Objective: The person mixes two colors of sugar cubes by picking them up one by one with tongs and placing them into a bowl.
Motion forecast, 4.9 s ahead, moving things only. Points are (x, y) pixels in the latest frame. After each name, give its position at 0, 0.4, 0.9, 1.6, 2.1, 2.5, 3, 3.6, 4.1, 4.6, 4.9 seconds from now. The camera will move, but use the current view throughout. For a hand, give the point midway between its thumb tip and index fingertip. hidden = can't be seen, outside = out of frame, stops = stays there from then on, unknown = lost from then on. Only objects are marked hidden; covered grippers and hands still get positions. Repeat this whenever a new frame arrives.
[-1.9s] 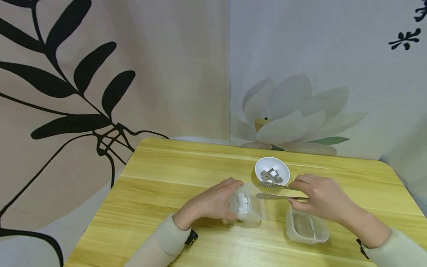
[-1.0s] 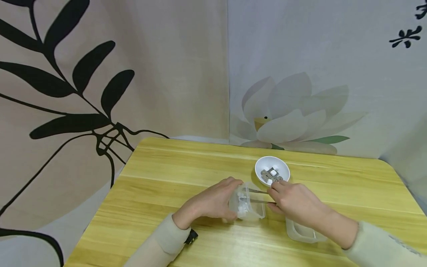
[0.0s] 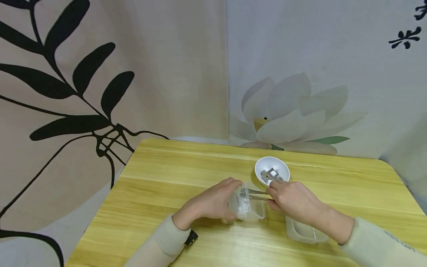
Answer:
metal tongs: (265, 196) (266, 195) (279, 197) (275, 198) (296, 178) (301, 172) (295, 180) (279, 198) (268, 203) stops
white sugar cube: hidden (242, 195) (254, 196) (252, 196) (271, 173) (271, 175) hidden hidden hidden hidden hidden
right hand: (268, 200) (269, 199) (277, 198) (275, 199) (296, 182) (302, 176) (294, 182) (275, 198) (267, 202) stops

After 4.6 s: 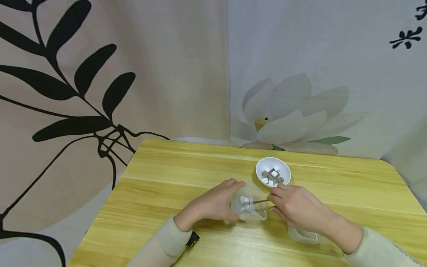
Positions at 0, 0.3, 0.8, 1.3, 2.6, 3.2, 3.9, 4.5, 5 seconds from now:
metal tongs: (266, 205) (267, 204) (280, 194) (302, 175) (282, 201) (273, 202) (268, 201) (266, 204) (282, 195)
white sugar cube: (243, 207) (243, 206) (252, 195) (274, 172) hidden hidden hidden hidden hidden
white sugar cube: hidden hidden hidden hidden hidden hidden (245, 208) (244, 210) (256, 198)
right hand: (265, 203) (267, 203) (280, 195) (302, 178) (282, 201) (272, 201) (268, 199) (266, 202) (282, 194)

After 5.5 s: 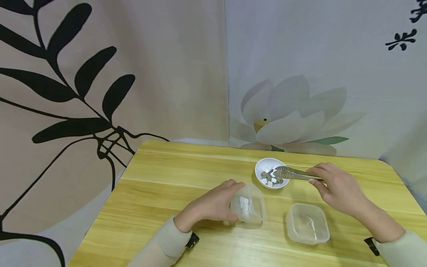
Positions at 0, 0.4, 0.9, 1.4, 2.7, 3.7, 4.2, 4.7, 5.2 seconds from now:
metal tongs: (300, 175) (305, 175) (296, 186) (281, 197) (268, 197) (300, 172) (297, 175) (286, 196) (274, 200)
white sugar cube: hidden hidden hidden hidden (243, 198) (273, 169) (262, 171) stops
right hand: (304, 179) (307, 178) (298, 188) (279, 198) (265, 197) (300, 176) (300, 179) (287, 196) (271, 200)

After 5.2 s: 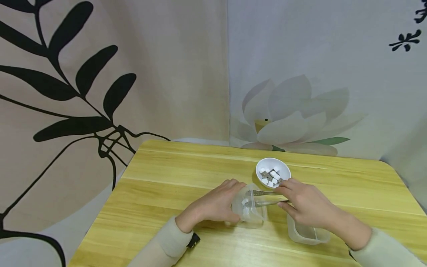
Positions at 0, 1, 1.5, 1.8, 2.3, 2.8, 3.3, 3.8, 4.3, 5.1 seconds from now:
metal tongs: (275, 198) (268, 203) (282, 194) (295, 179) (298, 178) (290, 196) (275, 208) (271, 212) (267, 213) (297, 182)
white sugar cube: hidden (244, 204) (257, 193) (268, 177) hidden hidden hidden hidden hidden hidden
white sugar cube: hidden hidden hidden hidden hidden hidden hidden (245, 216) (243, 216) (268, 179)
right hand: (273, 198) (267, 202) (282, 194) (298, 183) (301, 181) (289, 198) (273, 210) (269, 212) (266, 213) (299, 185)

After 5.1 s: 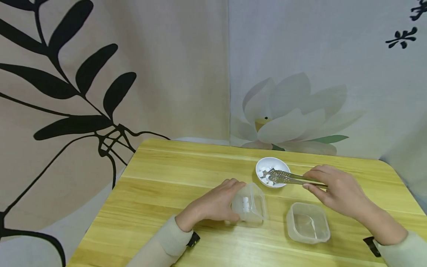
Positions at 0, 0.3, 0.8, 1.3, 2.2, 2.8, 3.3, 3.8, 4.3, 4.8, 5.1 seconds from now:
metal tongs: (298, 179) (304, 172) (301, 177) (289, 194) (273, 206) (276, 204) (289, 190) (299, 172) (294, 183) (282, 196) (277, 199)
white sugar cube: hidden hidden hidden hidden (246, 209) (249, 207) (261, 188) (272, 169) hidden hidden hidden
right hand: (300, 183) (302, 174) (303, 181) (289, 195) (272, 208) (273, 205) (291, 192) (300, 176) (295, 185) (282, 197) (276, 200)

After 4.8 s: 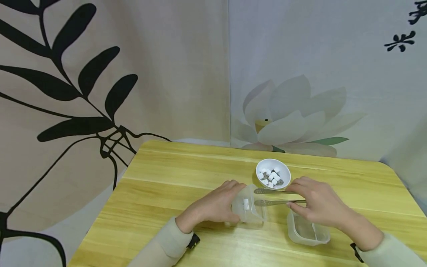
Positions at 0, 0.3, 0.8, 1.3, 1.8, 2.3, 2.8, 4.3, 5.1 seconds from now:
metal tongs: (282, 197) (278, 201) (272, 207) (270, 206) (283, 195) (296, 172) (298, 171) (275, 200) (272, 199)
white sugar cube: (246, 207) (246, 207) (246, 207) (246, 206) (256, 194) (269, 167) hidden hidden hidden
right hand: (282, 198) (276, 201) (272, 209) (270, 207) (283, 197) (297, 176) (298, 175) (273, 200) (270, 199)

